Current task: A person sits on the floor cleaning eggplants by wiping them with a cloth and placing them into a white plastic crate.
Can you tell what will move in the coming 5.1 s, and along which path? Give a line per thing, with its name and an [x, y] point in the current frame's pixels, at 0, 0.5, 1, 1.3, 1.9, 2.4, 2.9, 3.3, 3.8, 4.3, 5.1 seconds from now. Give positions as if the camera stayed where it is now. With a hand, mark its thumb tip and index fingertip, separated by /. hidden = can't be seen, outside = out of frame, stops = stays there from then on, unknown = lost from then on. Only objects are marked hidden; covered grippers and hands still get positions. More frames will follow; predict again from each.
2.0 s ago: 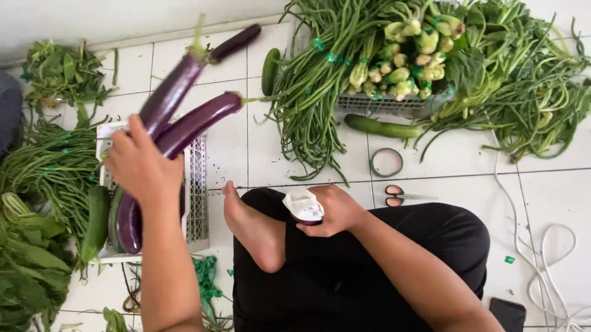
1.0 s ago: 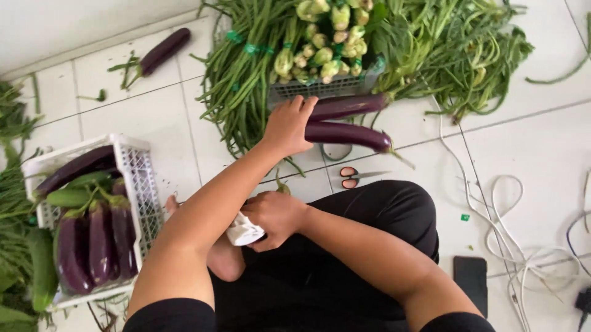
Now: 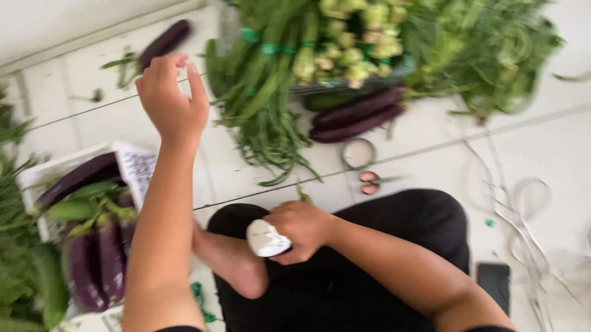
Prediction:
plump purple eggplant: [284, 240] [268, 225] [266, 220] [267, 224] [274, 228] [280, 237] [293, 253] [306, 268] [326, 293] [336, 254] [352, 203]
slender long-stemmed eggplant: [166, 42] [172, 49] [197, 64] [209, 61] [176, 58] [314, 42] [390, 131] [387, 146] stops
green cucumber: [206, 70] [206, 70] [206, 70] [206, 70] [196, 60] [344, 98] [391, 155] [383, 161] stops
white cloth: [267, 238] [258, 218] [258, 216] [257, 219] [261, 222] [265, 230] [293, 248] [309, 234] [328, 278] [357, 238] [389, 187]
left hand: [192, 68]/[188, 58] [182, 79]/[162, 58] [194, 83]/[180, 73] [224, 77]/[216, 63] [203, 72]/[194, 72] [316, 126]/[309, 100] [356, 147]/[384, 142] [312, 169]/[320, 149] [213, 314]/[217, 307] outside outside
right hand: [279, 256]/[273, 236] [260, 237]/[257, 219] [257, 234]/[257, 216] [257, 238]/[257, 221] [266, 241]/[265, 223] [276, 251]/[272, 228] [301, 265]/[311, 243] [312, 262]/[319, 238] [311, 302]/[331, 294] [325, 253]/[343, 233] [371, 198]/[375, 177]

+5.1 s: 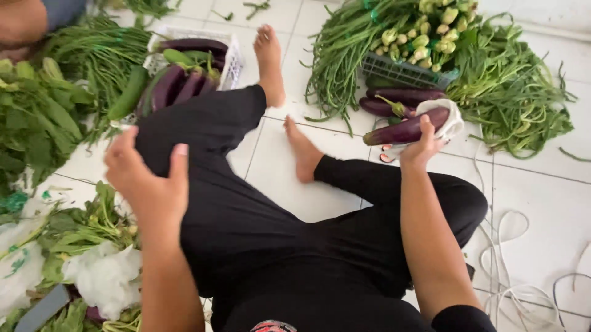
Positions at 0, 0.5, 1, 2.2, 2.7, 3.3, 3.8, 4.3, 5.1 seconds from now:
plump purple eggplant: [406, 128] [397, 131] [392, 138] [382, 139] [376, 147] [368, 137] [374, 138] [396, 128] [361, 103]
white cloth: [442, 118] [425, 114] [417, 128] [408, 123] [400, 126] [388, 113] [392, 112] [415, 103] [364, 101]
left hand: [182, 147]/[137, 128] [254, 186]/[243, 190] outside [318, 80]/[314, 68] [367, 165]/[361, 152] [366, 154]/[364, 137] [371, 155]/[365, 142] [394, 142]/[393, 127] [342, 110]/[330, 128]
right hand: [426, 121]/[434, 111] [402, 116]/[424, 112] [395, 125]/[414, 125] [399, 120]/[398, 120] [413, 124]/[397, 121] [385, 117]/[379, 115] [398, 117]/[393, 109] [429, 111]/[416, 101] [349, 127]/[350, 113]

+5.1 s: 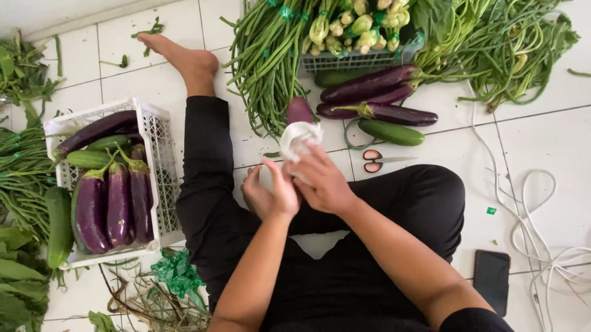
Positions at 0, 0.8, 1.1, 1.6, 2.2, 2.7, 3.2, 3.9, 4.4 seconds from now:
plump purple eggplant: [299, 138] [227, 140] [88, 159] [26, 199] [58, 209] [36, 227] [81, 207] [14, 242] [43, 214]
white cloth: [300, 141] [288, 167] [301, 163] [303, 168] [305, 170] [311, 163] [307, 162] [311, 159] [311, 156]
left hand: [280, 157]/[278, 174] [248, 155]/[237, 142] [124, 173]/[72, 156] [49, 207]/[9, 195] [77, 221]/[45, 211] [16, 260]/[30, 229] [103, 211]/[91, 191] [50, 233]/[23, 242] [70, 217]/[44, 213]
right hand: [295, 179]/[289, 165] [294, 190]/[286, 179] [314, 166]/[310, 156] [315, 162]/[314, 170] [315, 163]/[313, 164] [322, 156]/[318, 158] [316, 153]/[315, 161] [321, 150]/[318, 151] [321, 147]/[319, 151]

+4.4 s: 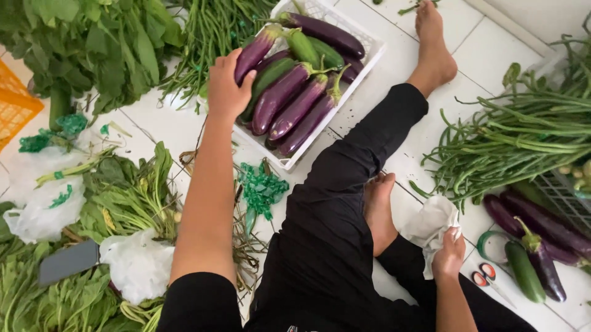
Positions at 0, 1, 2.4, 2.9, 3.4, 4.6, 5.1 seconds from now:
plump purple eggplant: [253, 55] [362, 111] stops
slender long-stemmed eggplant: [545, 270] [560, 277] [477, 251] [456, 225] [460, 235] [482, 246] [457, 209]
white cloth: [432, 226] [545, 293] [487, 303] [455, 254] [424, 270] [490, 261] [471, 240]
left hand: [251, 73]/[241, 50] [439, 238]/[446, 232] [474, 280]/[487, 253] [469, 237]/[472, 217] [493, 275]/[484, 223] [487, 272]/[489, 242] [453, 216]/[462, 212]
right hand: [453, 231]/[442, 230] [577, 288]/[574, 297] [517, 279]/[540, 269] [461, 257]/[459, 243] [454, 265]/[432, 253] [486, 265]/[501, 251] [460, 255]/[470, 237]

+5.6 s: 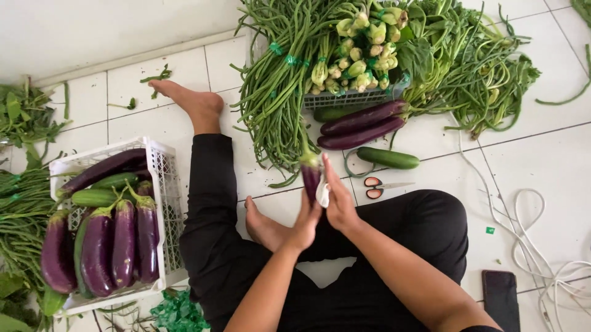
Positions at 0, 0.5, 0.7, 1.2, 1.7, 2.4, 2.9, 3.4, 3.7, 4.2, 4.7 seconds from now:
slender long-stemmed eggplant: [312, 184] [315, 183] [291, 175] [304, 181] [273, 182] [340, 185] [274, 163] [301, 187] [274, 179] [336, 187] [258, 167]
white cloth: [323, 192] [322, 181] [309, 193] [322, 193] [315, 211] [352, 166] [317, 191] [321, 196] [324, 198] [355, 169] [301, 201]
left hand: [326, 197]/[315, 173] [313, 199]/[299, 173] [299, 190]/[285, 166] [332, 202]/[306, 175] [295, 185]/[273, 174] [343, 209]/[331, 175] [285, 179]/[258, 159] [329, 202]/[295, 178] [298, 185]/[266, 171] [337, 206]/[325, 171] [255, 179]/[243, 158]
right hand: [326, 184]/[327, 158] [326, 181]/[315, 168] [317, 189]/[304, 170] [322, 187]/[305, 192] [322, 191]/[306, 202] [359, 167]/[364, 140] [325, 194]/[314, 176] [323, 201]/[315, 197] [336, 176]/[320, 185] [355, 172]/[357, 144] [311, 225]/[294, 204]

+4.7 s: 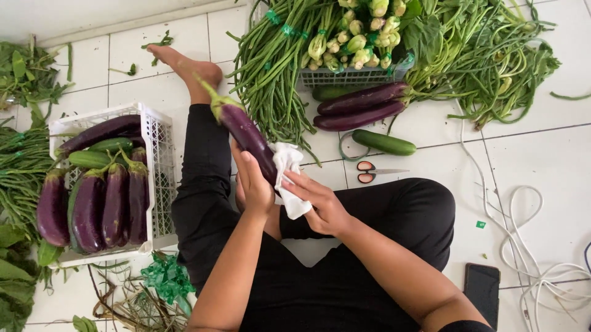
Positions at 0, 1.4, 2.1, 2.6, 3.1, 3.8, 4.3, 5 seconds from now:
slender long-stemmed eggplant: [249, 140] [337, 202] [270, 157] [295, 168] [295, 166] [283, 164] [304, 175] [297, 165]
white cloth: [291, 179] [344, 179] [307, 180] [315, 177] [322, 164] [319, 174] [332, 167] [321, 173]
left hand: [247, 153]/[237, 130] [329, 196]/[340, 176] [264, 153]/[266, 141] [320, 188]/[302, 160] [314, 177]/[289, 156] [299, 176]/[281, 159] [323, 189]/[310, 170] [315, 181]/[297, 154]
right hand: [299, 204]/[283, 181] [360, 155]/[346, 145] [306, 185]/[302, 164] [314, 176]/[310, 194] [325, 164]/[326, 151] [313, 167]/[305, 169] [326, 168]/[320, 181] [317, 177]/[307, 155]

